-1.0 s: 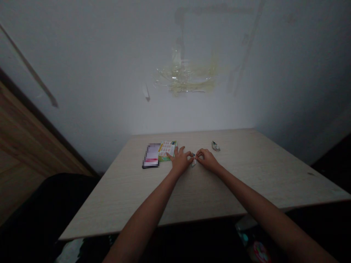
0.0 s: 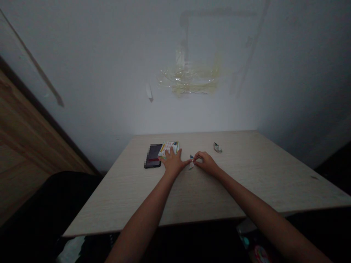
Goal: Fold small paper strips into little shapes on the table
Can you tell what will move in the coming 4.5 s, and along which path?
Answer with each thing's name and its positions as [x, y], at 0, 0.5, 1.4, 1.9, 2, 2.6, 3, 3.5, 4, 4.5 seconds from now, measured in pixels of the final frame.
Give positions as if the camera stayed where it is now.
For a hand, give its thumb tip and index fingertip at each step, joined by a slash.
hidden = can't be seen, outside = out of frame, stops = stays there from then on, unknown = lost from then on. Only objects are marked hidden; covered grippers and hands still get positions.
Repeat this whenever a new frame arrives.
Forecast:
left hand: [190, 159]/[180, 149] [191, 160]/[182, 150] [191, 159]/[185, 151] [192, 160]/[189, 151] [192, 161]/[192, 155] stops

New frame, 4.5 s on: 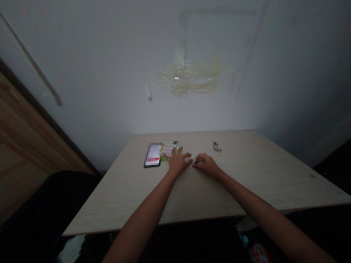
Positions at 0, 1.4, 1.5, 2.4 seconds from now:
right hand: [194, 165]/[196, 163] [196, 162]/[193, 158] [196, 162]/[193, 158] [198, 156]/[199, 154]

